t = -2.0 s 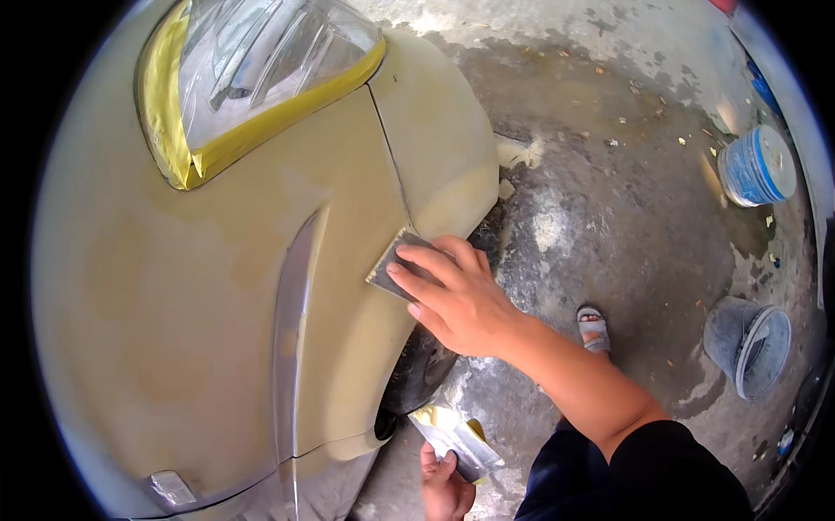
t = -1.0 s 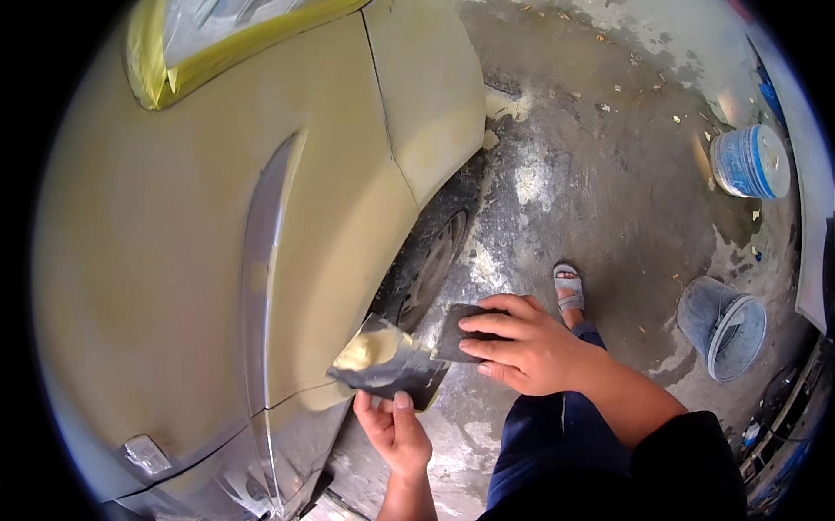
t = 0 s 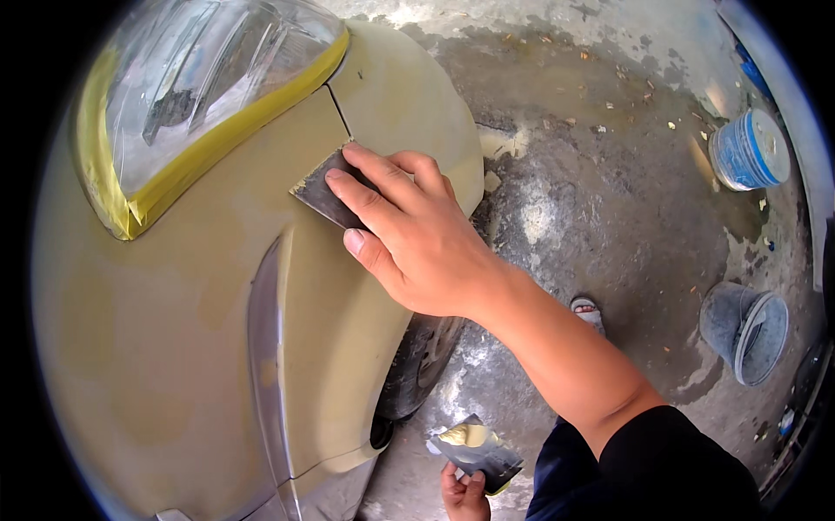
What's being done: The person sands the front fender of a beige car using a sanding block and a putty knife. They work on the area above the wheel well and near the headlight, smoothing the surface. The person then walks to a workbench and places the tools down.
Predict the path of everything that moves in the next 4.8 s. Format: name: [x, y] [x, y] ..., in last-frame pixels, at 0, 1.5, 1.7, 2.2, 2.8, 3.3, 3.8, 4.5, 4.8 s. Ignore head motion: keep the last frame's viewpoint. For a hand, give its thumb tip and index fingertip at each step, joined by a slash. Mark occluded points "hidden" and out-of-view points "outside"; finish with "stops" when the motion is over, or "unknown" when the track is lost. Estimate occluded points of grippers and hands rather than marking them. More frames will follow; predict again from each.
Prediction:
dark steel putty scraper blade: [333, 191] [499, 411] [499, 387] [444, 433] [340, 200] [326, 186] [359, 234] [382, 266] [393, 277]
putty-smeared steel scraper plate: [476, 452] [426, 427] [410, 431] [406, 416] [489, 447] [490, 443] stops
yellow plastic spreader: hidden [469, 467] [462, 471] [391, 439] [504, 485] [504, 482] [504, 478] hidden hidden
left hand: [478, 477]/[455, 455] [429, 457]/[394, 426] [424, 464]/[385, 438] [436, 454]/[401, 429] [488, 469]/[470, 450] [487, 465]/[470, 444] [488, 464]/[473, 444] stops
right hand: [360, 237]/[346, 184] [523, 438]/[500, 423] [525, 430]/[505, 410] [484, 464]/[458, 447] [359, 251]/[350, 190] [352, 239]/[342, 181] [383, 276]/[367, 227] [403, 304]/[388, 262] [415, 310]/[397, 275]

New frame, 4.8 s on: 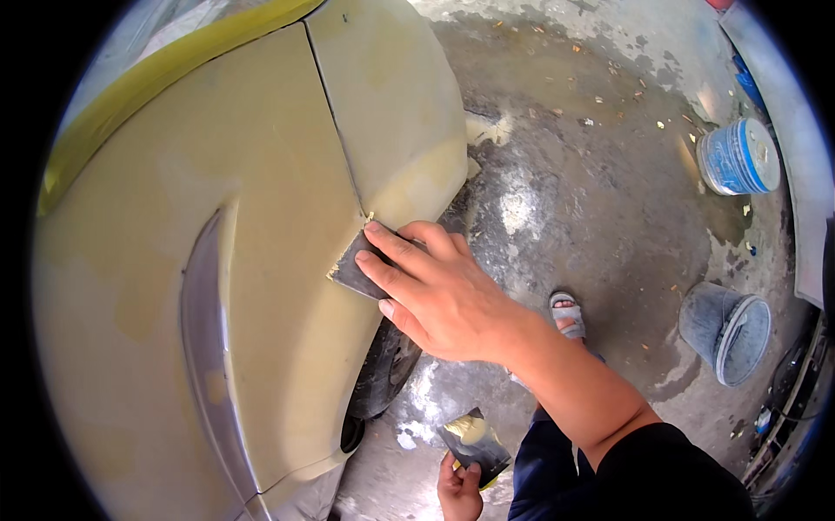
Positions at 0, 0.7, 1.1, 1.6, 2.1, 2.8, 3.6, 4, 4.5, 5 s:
dark steel putty scraper blade: [365, 264] [362, 251] [359, 245] [363, 253] [369, 257] [383, 279] [475, 431] [379, 126] [325, 202] [358, 267]
putty-smeared steel scraper plate: [475, 445] [471, 447] [468, 445] [469, 445] [468, 447] [456, 447] [412, 443] [450, 454] stops
yellow plastic spreader: hidden hidden hidden hidden hidden hidden [447, 475] [474, 492] stops
left hand: [472, 467]/[457, 447] [470, 469]/[453, 447] [469, 467]/[451, 445] [470, 468]/[452, 446] [469, 468]/[451, 447] [458, 469]/[436, 447] [418, 463]/[389, 433] [449, 473]/[424, 447] [455, 470]/[435, 446] [452, 468]/[431, 445]
right hand: [390, 304]/[370, 262] [381, 299]/[364, 251] [380, 294]/[364, 247] [385, 298]/[366, 253] [392, 296]/[374, 248] [405, 319]/[386, 279] [501, 457]/[478, 441] [402, 189]/[388, 123] [359, 254]/[330, 198] [383, 315]/[356, 271]

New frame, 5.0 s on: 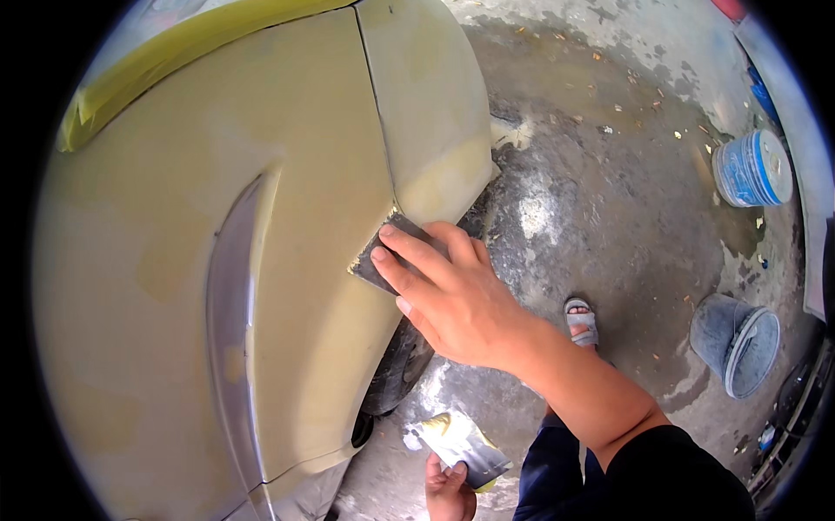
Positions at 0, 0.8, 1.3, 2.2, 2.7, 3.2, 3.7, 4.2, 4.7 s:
dark steel putty scraper blade: [388, 254] [490, 435] [378, 132] [432, 377] [450, 268] [387, 278] [405, 226] [389, 284] [428, 262]
putty-smeared steel scraper plate: [463, 449] [433, 441] [453, 458] [441, 449] [432, 457] [443, 459] stops
yellow plastic spreader: [484, 486] [469, 481] [472, 451] [460, 440] [450, 446] [459, 448] stops
left hand: [463, 466]/[443, 442] [440, 465]/[414, 434] [455, 476]/[434, 449] [444, 469]/[420, 441] [437, 476]/[409, 445] [446, 477]/[424, 450] stops
right hand: [409, 303]/[386, 257] [512, 465]/[488, 448] [392, 201]/[375, 135] [455, 424]/[429, 395] [472, 317]/[455, 275] [410, 329]/[378, 289] [427, 290]/[396, 239] [418, 335]/[382, 296] [446, 305]/[424, 265]

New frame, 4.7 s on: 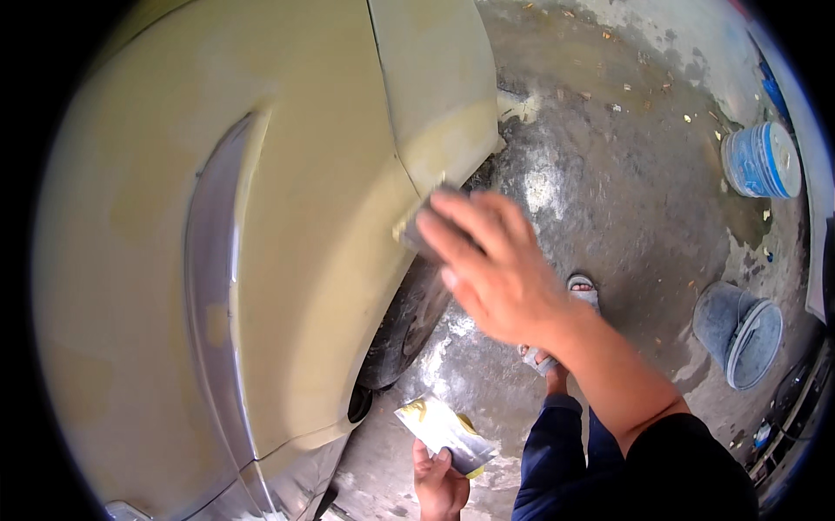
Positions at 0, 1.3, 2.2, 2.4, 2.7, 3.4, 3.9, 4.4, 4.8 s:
dark steel putty scraper blade: [431, 223] [411, 291] [562, 491] outside hidden hidden hidden hidden hidden
putty-smeared steel scraper plate: [446, 434] [437, 446] outside outside outside hidden hidden hidden hidden
yellow plastic spreader: [466, 423] [457, 435] outside outside outside hidden hidden hidden hidden
left hand: [450, 453]/[428, 424] [444, 467]/[417, 436] outside/[390, 502] outside outside unknown
right hand: [450, 270]/[426, 225] [419, 330]/[408, 287] [571, 508]/[542, 487] outside unknown

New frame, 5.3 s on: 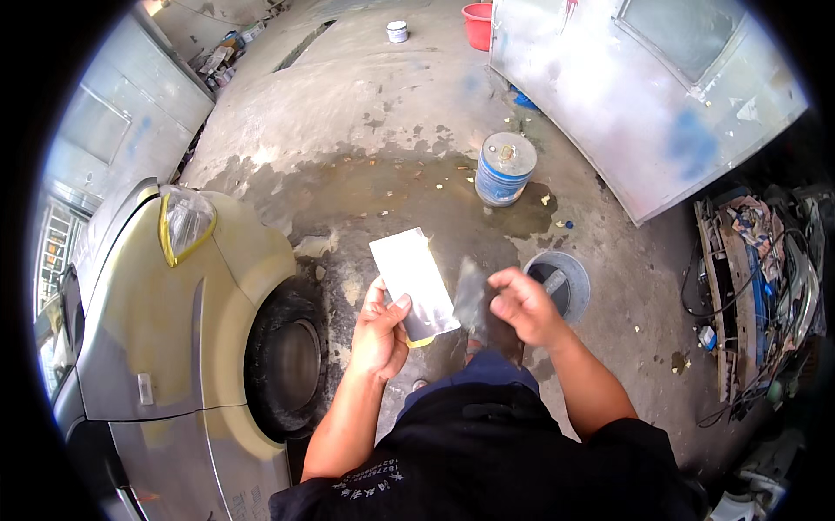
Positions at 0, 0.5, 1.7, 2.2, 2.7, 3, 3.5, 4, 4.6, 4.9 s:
dark steel putty scraper blade: [480, 307] [481, 233] [356, 86] [352, 39] [353, 23] [336, 11] outside outside outside outside
putty-smeared steel scraper plate: [414, 284] [425, 215] [381, 106] [404, 35] [384, 17] [370, 1] outside outside outside outside
yellow plastic spreader: [420, 341] [432, 266] hidden [407, 41] [385, 22] [373, 2] outside outside outside outside
left hand: [409, 299]/[401, 271] [417, 232]/[407, 211] [344, 94]/[351, 80] [348, 42]/[344, 40] [350, 25]/[347, 24] [330, 12]/[334, 9] outside outside outside outside
right hand: [491, 300]/[487, 289] [490, 212]/[501, 212] [379, 91]/[375, 105] [412, 38]/[406, 40] [388, 20]/[387, 20] outside/[373, 2] outside outside outside outside

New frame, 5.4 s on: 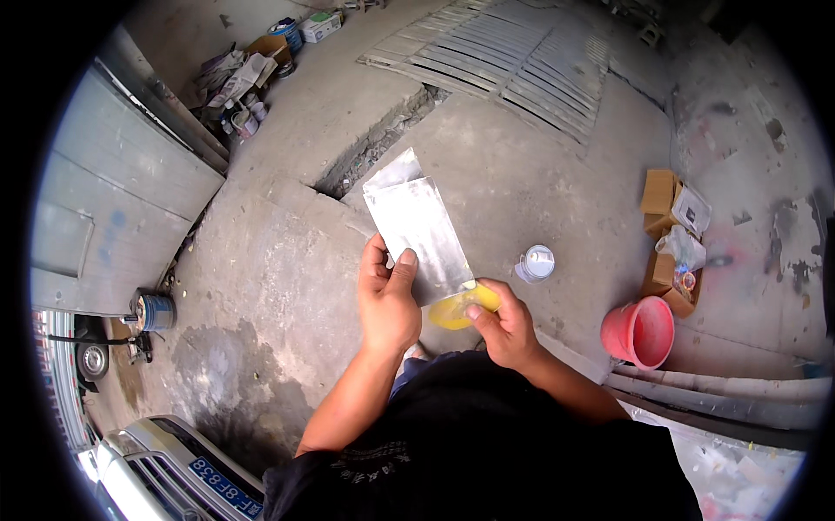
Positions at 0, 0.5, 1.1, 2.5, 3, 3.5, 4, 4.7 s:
dark steel putty scraper blade: [420, 241] [410, 255] [404, 261] [447, 250] [417, 253] [417, 225] [455, 236] [452, 226]
putty-smeared steel scraper plate: [399, 172] [394, 196] [380, 201] [443, 170] [407, 189] [415, 150] [463, 155] [457, 143]
yellow plastic spreader: [463, 306] [507, 250] [497, 263] [498, 309] [496, 253] [518, 306] [517, 317] [498, 313]
left hand: [404, 254]/[399, 229] [397, 263]/[399, 245] [392, 271]/[390, 251] [426, 268]/[422, 234] [403, 261]/[406, 241] [399, 234]/[404, 212] [438, 246]/[439, 211] [432, 248]/[430, 206]
right hand: [477, 302]/[478, 275] [520, 262]/[521, 234] [508, 280]/[512, 251] [497, 269]/[465, 263] [500, 263]/[508, 246] [514, 273]/[488, 275] [502, 270]/[480, 286] [489, 276]/[473, 288]

